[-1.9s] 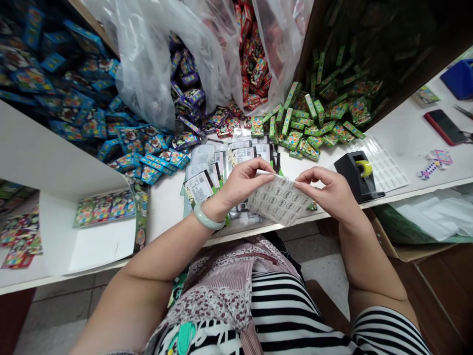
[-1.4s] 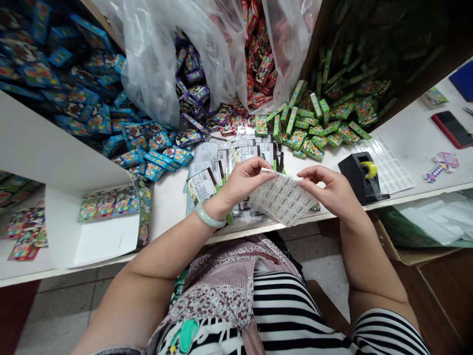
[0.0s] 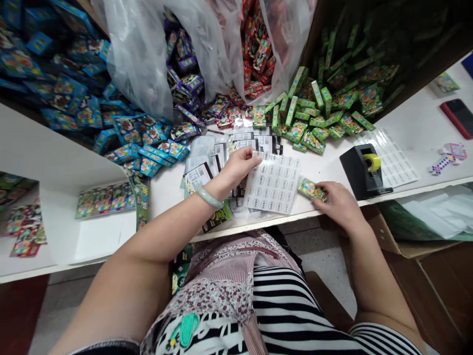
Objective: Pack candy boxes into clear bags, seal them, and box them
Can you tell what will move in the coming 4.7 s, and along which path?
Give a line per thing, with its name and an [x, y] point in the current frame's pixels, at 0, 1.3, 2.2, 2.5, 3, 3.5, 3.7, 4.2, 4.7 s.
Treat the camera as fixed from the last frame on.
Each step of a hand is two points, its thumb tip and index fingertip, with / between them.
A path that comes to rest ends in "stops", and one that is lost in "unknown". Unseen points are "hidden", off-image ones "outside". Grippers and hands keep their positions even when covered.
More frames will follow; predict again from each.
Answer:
white sticker sheet: [272, 183] [304, 186] [305, 191] stops
green candy box: [312, 190] [302, 179] stops
clear bag with printed green card: [205, 199] [205, 199] [205, 199] [205, 199] [183, 235] [157, 302] [168, 301] [184, 280] [197, 256]
left hand: [263, 159]/[257, 158] [291, 162]/[293, 162] [280, 159]/[283, 145] [191, 172]/[191, 170] unknown
right hand: [317, 198]/[317, 186] [314, 182]/[309, 174] [351, 178]/[358, 182] [217, 231]/[228, 227] [189, 247]/[211, 216] [119, 280]/[166, 240] [112, 290]/[151, 265] [149, 255]/[182, 236] [169, 228]/[194, 215]

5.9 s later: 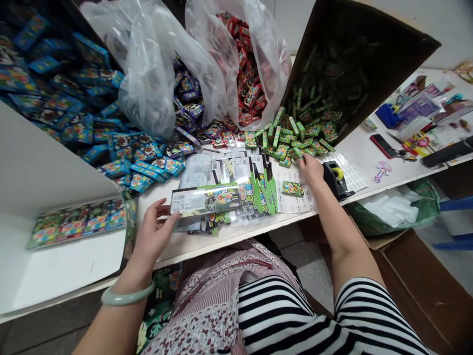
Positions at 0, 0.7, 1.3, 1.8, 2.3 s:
clear bag with printed green card: [196, 197] [219, 200] [202, 193] [202, 208] [206, 207]
green candy box: [299, 156] [255, 178] [244, 183] [237, 199] [232, 196]
right hand: [297, 160]/[296, 157] [260, 177]/[252, 172] [243, 195]/[245, 170] [247, 210]/[225, 193] [231, 209]/[217, 188]

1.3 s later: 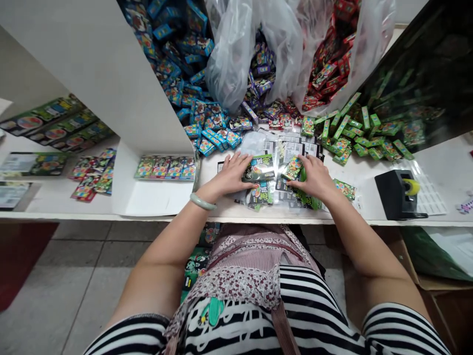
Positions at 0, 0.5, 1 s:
clear bag with printed green card: [253, 169] [254, 182] [258, 182]
green candy box: [293, 170] [290, 183] [287, 179]
left hand: [255, 187]/[252, 158] [252, 201]/[255, 165] [255, 202]/[255, 167]
right hand: [290, 182]/[298, 157] [297, 197]/[280, 174] [283, 191]/[276, 167]

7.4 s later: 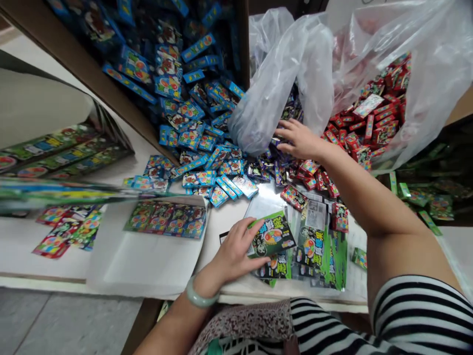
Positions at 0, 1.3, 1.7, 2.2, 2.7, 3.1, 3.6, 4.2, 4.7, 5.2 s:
clear bag with printed green card: [268, 237] [279, 238] [276, 254] [284, 282] [288, 287] [293, 281] [285, 268] [266, 264] [263, 259] [267, 265]
red candy box: hidden [329, 247] [325, 246] [333, 301] [328, 295] [326, 292] hidden hidden hidden hidden
purple candy box: hidden hidden hidden hidden hidden hidden hidden [282, 173] [311, 207] [318, 236]
left hand: [267, 257]/[265, 220] [277, 263]/[274, 227] [273, 279]/[271, 240] [276, 305]/[288, 267] [277, 310]/[293, 274] [282, 306]/[293, 267] [281, 291]/[285, 255] [267, 287]/[264, 250] [261, 285]/[257, 247] [268, 293]/[264, 253]

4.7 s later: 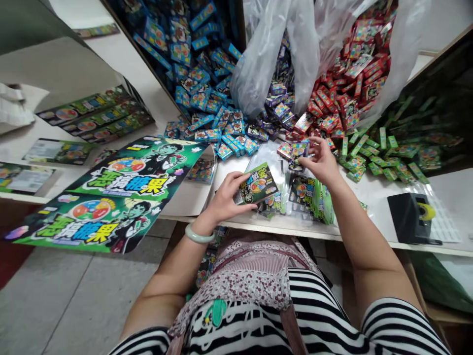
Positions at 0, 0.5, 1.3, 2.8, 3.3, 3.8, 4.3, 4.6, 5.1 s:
clear bag with printed green card: [256, 185] [260, 189] [271, 199] [246, 188] [261, 189] [270, 202] [274, 200] [274, 193] [289, 225]
purple candy box: [299, 151] [307, 179] [302, 198] hidden hidden hidden hidden hidden hidden
blue candy box: hidden hidden hidden [284, 163] [295, 184] [302, 201] [298, 196] [295, 196] [290, 196]
left hand: [256, 206]/[252, 175] [261, 210]/[257, 179] [266, 219]/[271, 186] [250, 213]/[241, 180] [261, 210]/[256, 180] [267, 223]/[270, 190] [269, 222]/[273, 188] [274, 217]/[267, 183] [281, 220]/[272, 188]
right hand: [300, 160]/[305, 140] [310, 185]/[309, 164] [305, 210]/[289, 190] [291, 163]/[286, 157] [295, 192]/[300, 172] [307, 213]/[290, 196] [299, 211]/[286, 189] [292, 208]/[291, 188] [300, 205]/[306, 189]

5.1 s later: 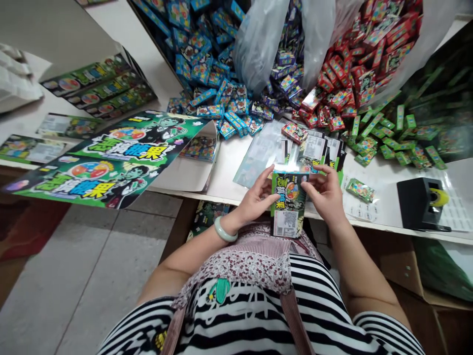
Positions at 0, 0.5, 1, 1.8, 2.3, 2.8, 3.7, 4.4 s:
clear bag with printed green card: [289, 202] [290, 200] [282, 210] [282, 213] [283, 211] [288, 208] stops
blue candy box: [291, 174] [295, 176] [288, 180] [288, 186] hidden hidden hidden hidden
left hand: [281, 196]/[274, 165] [282, 194]/[280, 171] [275, 181]/[274, 182] [286, 181]/[278, 183] [282, 188]/[280, 184] [280, 180]/[281, 176] [289, 183]/[286, 183] [284, 200]/[283, 187]
right hand: [302, 183]/[309, 166] [305, 189]/[312, 173] [303, 183]/[296, 181] [291, 183]/[299, 184] [295, 191]/[291, 190] [380, 178]/[376, 176] [293, 179]/[297, 180] [289, 173]/[291, 173]

